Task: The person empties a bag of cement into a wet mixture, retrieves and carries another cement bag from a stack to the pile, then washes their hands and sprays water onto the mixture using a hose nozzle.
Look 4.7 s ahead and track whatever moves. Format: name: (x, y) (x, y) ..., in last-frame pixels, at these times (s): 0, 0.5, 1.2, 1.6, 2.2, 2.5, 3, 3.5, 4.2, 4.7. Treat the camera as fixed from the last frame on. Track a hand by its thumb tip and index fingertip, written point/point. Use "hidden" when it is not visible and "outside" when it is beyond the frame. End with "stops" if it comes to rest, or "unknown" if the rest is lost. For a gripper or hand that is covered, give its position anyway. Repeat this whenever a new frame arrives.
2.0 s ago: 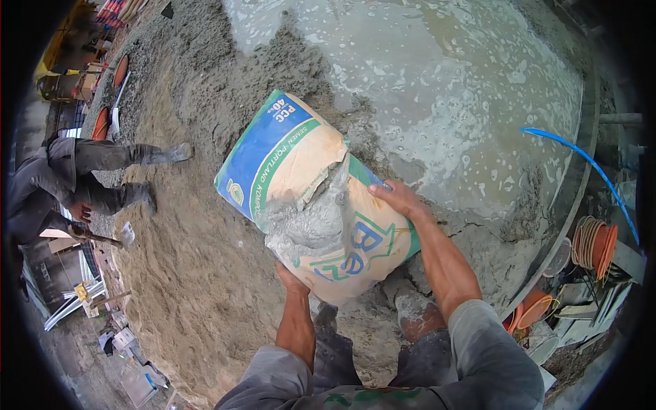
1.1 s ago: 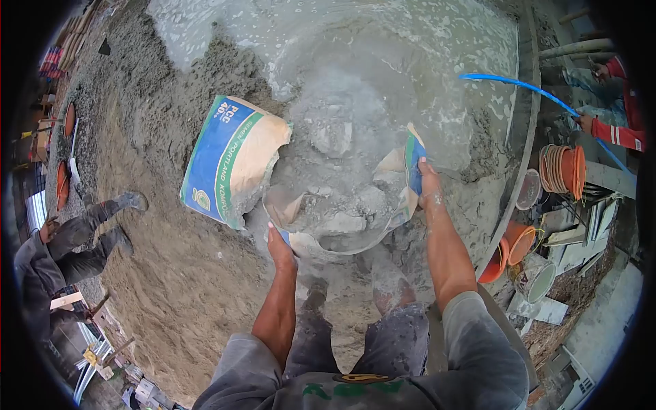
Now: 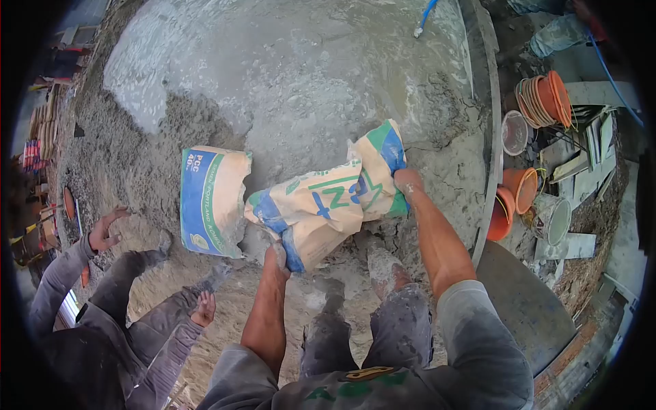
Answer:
torn cement bag piece with Bezt logo: (328, 200) (403, 193) (378, 176) (361, 166) (325, 128) (271, 135) (201, 221) (224, 211) (271, 212) (288, 239)
left hand: (283, 237)/(294, 236) (320, 215)/(328, 221) (327, 188)/(329, 179) (329, 180)/(320, 163) (292, 197)/(291, 195) (228, 197)/(229, 195) (187, 257)/(187, 255) (214, 284)/(211, 281) (198, 244)/(194, 234) (248, 212)/(245, 226)
right hand: (402, 171)/(403, 179) (479, 202)/(479, 209) (475, 198)/(478, 206) (387, 217)/(422, 194) (400, 186)/(403, 182) (375, 176)/(381, 170) (291, 239)/(299, 232) (320, 219)/(332, 213) (431, 212)/(435, 201) (341, 239)/(359, 201)

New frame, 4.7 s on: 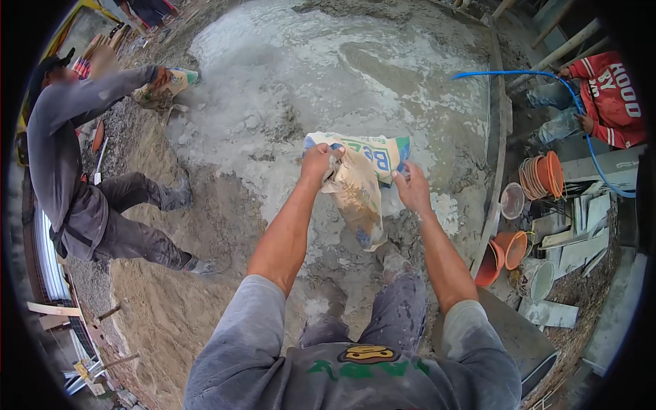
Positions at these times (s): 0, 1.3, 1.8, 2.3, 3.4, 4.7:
torn cement bag piece with Bezt logo: (359, 174) (442, 175) (486, 248) (471, 356) outside hidden
left hand: (340, 150)/(333, 159) (250, 281)/(241, 273) (268, 287)/(265, 282) (241, 360)/(241, 357) (346, 399)/(344, 393) (221, 373)/(221, 371)
right hand: (394, 177)/(407, 162) (462, 201)/(468, 197) (499, 286)/(501, 281) (466, 380)/(467, 375) outside (328, 356)/(331, 355)

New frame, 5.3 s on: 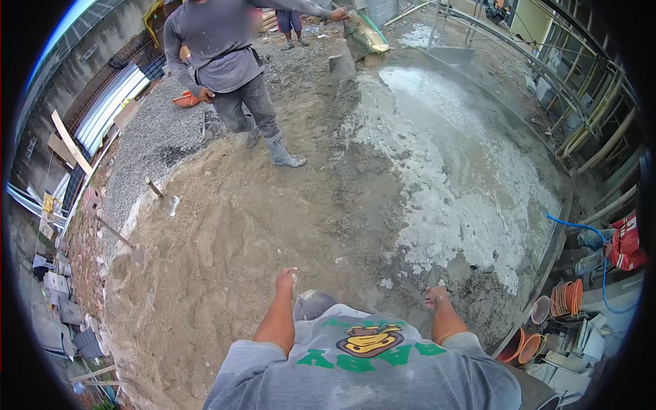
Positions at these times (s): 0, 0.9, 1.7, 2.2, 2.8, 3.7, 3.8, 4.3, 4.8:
left hand: (295, 270)/(293, 271) (239, 213)/(240, 218) (268, 110)/(267, 115) (284, 98)/(282, 103) (270, 84)/(269, 89) (258, 80)/(258, 83) (257, 76)/(257, 79) (268, 57)/(268, 58) (285, 32)/(286, 34)
right hand: (427, 289)/(427, 292) (340, 186)/(343, 190) (317, 97)/(319, 99) (350, 123)/(348, 126) (325, 61)/(325, 63) (307, 43)/(308, 45) (313, 41)/(314, 43) (322, 38)/(322, 39) (327, 17)/(328, 19)

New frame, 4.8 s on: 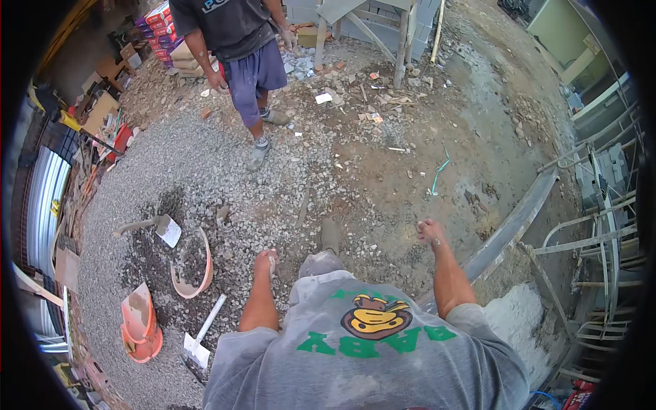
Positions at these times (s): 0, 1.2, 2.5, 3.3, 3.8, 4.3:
left hand: (272, 250)/(274, 253) (329, 45)/(329, 50) (230, 21)/(231, 23) (233, 13)/(234, 15) (227, 14)/(228, 15) (233, 16)/(234, 18)
right hand: (420, 225)/(420, 227) (376, 41)/(376, 45) (295, 10)/(296, 11) outside outside outside

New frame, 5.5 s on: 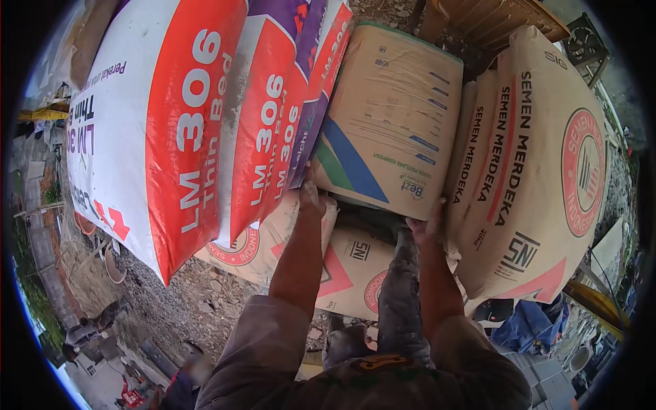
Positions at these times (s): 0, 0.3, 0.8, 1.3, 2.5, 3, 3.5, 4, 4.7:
full tan cement bag with blue and green stripes: (390, 121) (387, 123) (390, 125) (378, 172) (360, 205) (365, 200) (371, 210) (332, 280) (286, 264)
left hand: (303, 168)/(314, 165) (312, 161)/(314, 157) (312, 165)/(314, 157) (292, 210)/(299, 203) (311, 287)/(320, 278) (315, 290)/(323, 279) (318, 292)/(326, 282) (260, 308)/(267, 295) (310, 301)/(318, 289)
right hand: (440, 201)/(425, 202) (442, 194)/(431, 189) (441, 193)/(429, 185) (435, 250)/(424, 237) (380, 108)/(380, 110) (390, 99)/(388, 100) (418, 136)/(411, 125) (362, 324)/(362, 295) (230, 306)/(213, 300)

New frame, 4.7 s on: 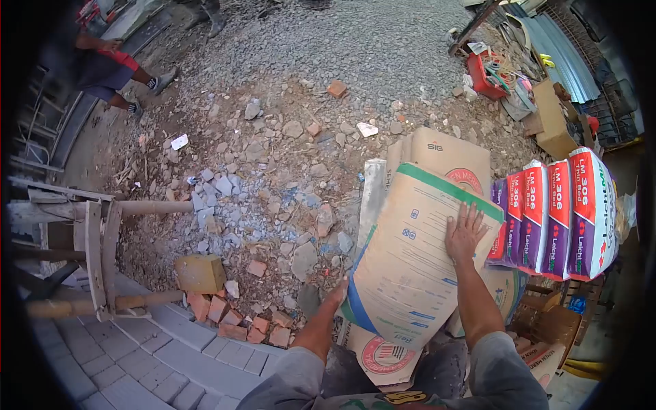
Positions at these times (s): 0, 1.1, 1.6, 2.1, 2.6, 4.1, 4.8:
full tan cement bag with blue and green stripes: (418, 256) (423, 262) (421, 257) (421, 257) (421, 257) (418, 255) (381, 200)
left hand: (344, 277)/(348, 281) (302, 308)/(294, 302) (281, 224)/(272, 215) (285, 261)/(279, 256) (288, 222)/(282, 228) (357, 265)/(360, 270) (309, 201)/(313, 208)
right hand: (453, 222)/(467, 205) (441, 233)/(469, 204) (441, 233)/(471, 204) (377, 237)/(379, 229) (443, 326)/(441, 329) (441, 311)/(431, 306) (400, 278)/(384, 271)

